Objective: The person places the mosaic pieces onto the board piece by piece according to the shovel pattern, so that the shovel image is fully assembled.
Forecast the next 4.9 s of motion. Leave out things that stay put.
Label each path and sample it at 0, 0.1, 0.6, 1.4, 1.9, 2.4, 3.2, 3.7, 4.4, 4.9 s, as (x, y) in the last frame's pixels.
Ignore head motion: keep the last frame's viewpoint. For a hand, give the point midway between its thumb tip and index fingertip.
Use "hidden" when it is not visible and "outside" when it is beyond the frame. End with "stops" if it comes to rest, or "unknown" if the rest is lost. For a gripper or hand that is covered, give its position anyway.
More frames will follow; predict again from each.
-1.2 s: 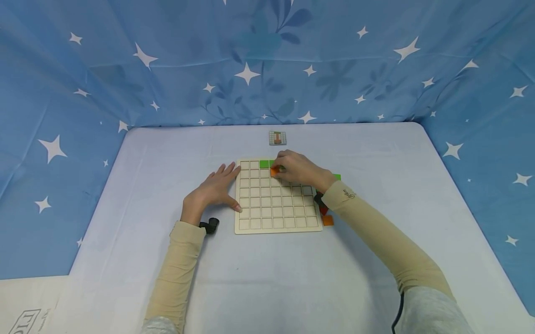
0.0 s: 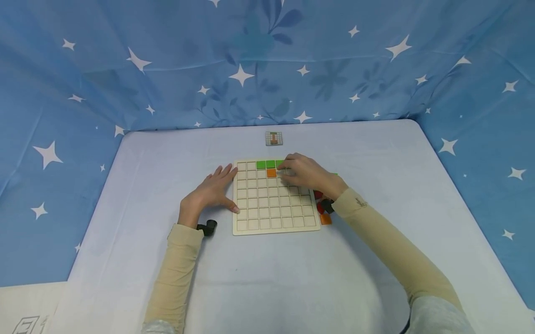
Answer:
orange square tile: hidden hidden hidden hidden (314, 175) (314, 175) (315, 174) (310, 174) (297, 176) (290, 176)
right hand: (284, 175) (285, 176) (294, 181) (315, 182) (319, 177) (319, 177) (319, 177) (314, 178) (300, 178) (293, 179)

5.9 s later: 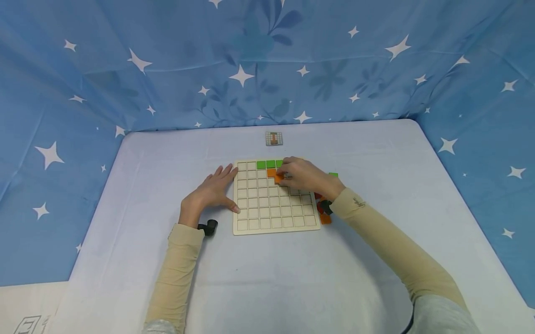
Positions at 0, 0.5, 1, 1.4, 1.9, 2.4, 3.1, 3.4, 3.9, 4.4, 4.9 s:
right hand: (282, 181) (277, 183) (275, 183) (275, 184) (285, 182) (299, 182) (317, 177) (324, 177) (327, 179) (331, 186) (331, 188)

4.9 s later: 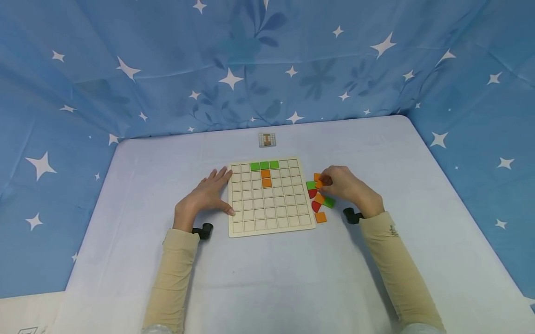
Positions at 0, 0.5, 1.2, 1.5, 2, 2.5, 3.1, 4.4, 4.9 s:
orange square tile: (319, 184) (316, 182) (302, 182) (298, 183) (288, 184) (282, 184) (276, 188) (267, 192) (267, 192)
right hand: (324, 186) (321, 184) (306, 184) (301, 185) (291, 187) (285, 186) (279, 192) (270, 194) (270, 194)

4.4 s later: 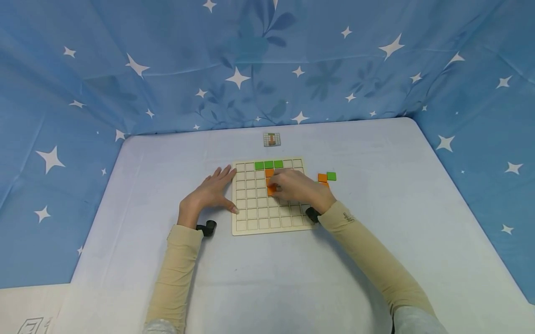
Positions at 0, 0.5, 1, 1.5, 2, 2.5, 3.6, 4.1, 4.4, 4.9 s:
right hand: (274, 193) (274, 193) (275, 193) (286, 188) (305, 177) (317, 176) (327, 178) (326, 179) (325, 179) (319, 178)

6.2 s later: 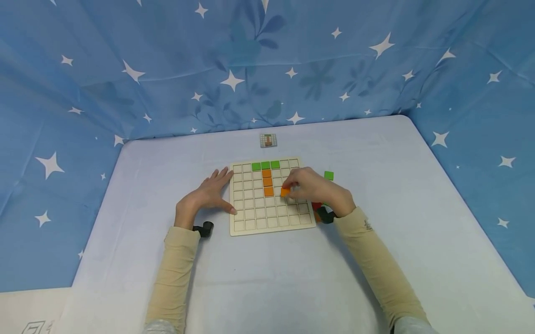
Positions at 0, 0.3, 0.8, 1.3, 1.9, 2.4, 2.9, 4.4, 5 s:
orange square tile: (285, 192) (281, 195) (272, 200) stops
right hand: (288, 194) (284, 197) (275, 201) (272, 203) (272, 203) (272, 203) (276, 200) (312, 185) (322, 186)

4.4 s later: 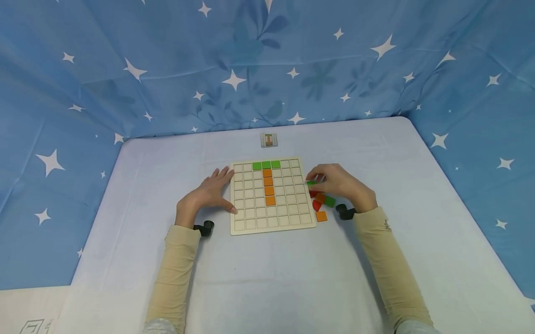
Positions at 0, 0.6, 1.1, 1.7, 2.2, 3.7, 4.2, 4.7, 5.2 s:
orange square tile: (322, 188) (322, 188) (321, 187) (321, 184) (321, 183) (311, 178) (303, 182) (297, 188) (290, 192)
right hand: (313, 185) (323, 186) (326, 188) (326, 186) (325, 180) (318, 178) (309, 184) (301, 189) (294, 195)

